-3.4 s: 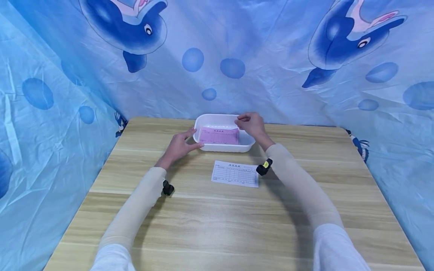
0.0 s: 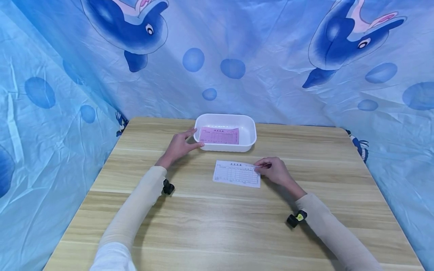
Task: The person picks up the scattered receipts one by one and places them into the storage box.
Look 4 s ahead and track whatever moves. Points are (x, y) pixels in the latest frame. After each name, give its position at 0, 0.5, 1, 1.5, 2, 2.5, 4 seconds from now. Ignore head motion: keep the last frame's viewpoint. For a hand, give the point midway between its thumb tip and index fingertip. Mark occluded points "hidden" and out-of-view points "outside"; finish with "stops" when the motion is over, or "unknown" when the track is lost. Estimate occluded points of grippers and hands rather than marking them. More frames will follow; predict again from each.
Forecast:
white paper receipt: (237, 174) (237, 174) (236, 171) (236, 163) (233, 150) (231, 132) (220, 133)
right hand: (252, 169) (252, 167) (252, 163) (252, 155) (250, 141) (248, 125) (232, 124)

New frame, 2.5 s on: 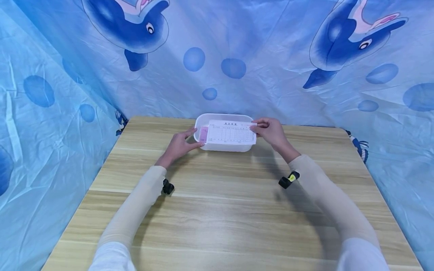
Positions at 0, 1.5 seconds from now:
white paper receipt: (231, 132) (220, 133)
right hand: (248, 125) (232, 123)

